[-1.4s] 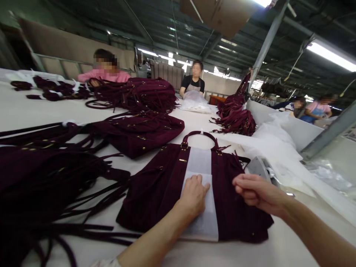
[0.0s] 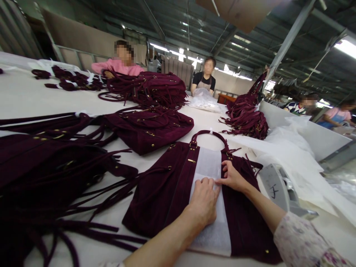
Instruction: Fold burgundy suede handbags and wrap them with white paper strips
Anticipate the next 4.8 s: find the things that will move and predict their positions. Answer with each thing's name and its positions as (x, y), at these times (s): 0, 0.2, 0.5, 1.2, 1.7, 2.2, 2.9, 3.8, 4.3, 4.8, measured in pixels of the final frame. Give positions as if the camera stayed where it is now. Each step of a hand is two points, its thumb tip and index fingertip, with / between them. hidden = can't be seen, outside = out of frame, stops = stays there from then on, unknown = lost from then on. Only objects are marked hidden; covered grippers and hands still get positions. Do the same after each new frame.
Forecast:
left hand: (215, 206)/(219, 190) (214, 204)/(218, 189) (206, 198)/(215, 180) (205, 190)/(206, 185) (206, 204)/(207, 194) (205, 208)/(205, 200) stops
right hand: (216, 176)/(222, 165) (214, 174)/(221, 165) (264, 157)/(264, 163) (306, 185)/(312, 188) (276, 215)/(284, 213) (197, 175)/(204, 174) (199, 174)/(200, 170) (208, 171)/(201, 168) (199, 177)/(197, 178) (203, 168)/(205, 159)

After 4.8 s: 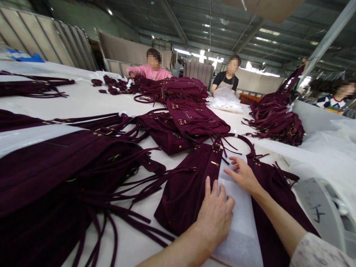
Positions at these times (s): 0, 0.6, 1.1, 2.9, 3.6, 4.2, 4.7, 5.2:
burgundy suede handbag with white paper band: (236, 203) (236, 203) (236, 203) (269, 233) (280, 246) (270, 233) (268, 233) (263, 225)
left hand: (233, 211)/(231, 200) (235, 215)/(231, 204) (175, 206)/(178, 210) (203, 177)/(199, 178) unknown
right hand: (227, 169)/(229, 160) (229, 175)/(223, 169) outside/(203, 224) outside/(222, 239) (201, 266)/outside (223, 242)/(215, 204) outside/(189, 248) outside/(181, 254)

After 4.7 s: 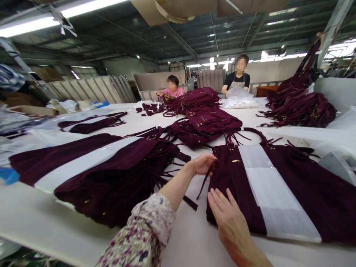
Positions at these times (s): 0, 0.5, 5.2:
burgundy suede handbag with white paper band: (268, 190) (267, 187) (258, 163)
left hand: (220, 160)/(220, 165) (225, 153)/(224, 156) (344, 182)/(355, 188)

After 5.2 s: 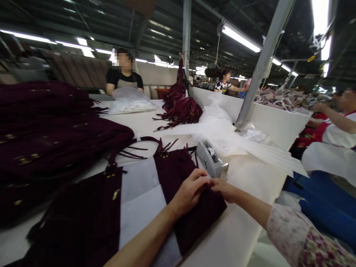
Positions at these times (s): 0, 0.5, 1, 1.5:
left hand: (205, 184)/(210, 185) (209, 193)/(213, 187) (216, 203)/(220, 198) (212, 202)/(217, 194)

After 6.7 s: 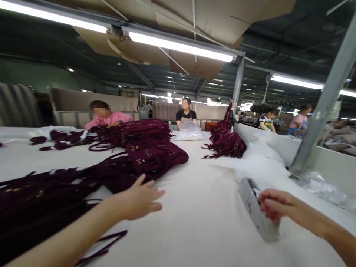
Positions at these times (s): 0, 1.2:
left hand: (160, 201)/(162, 192) (189, 214)/(194, 201)
right hand: (267, 202)/(260, 203) (271, 181)/(274, 174)

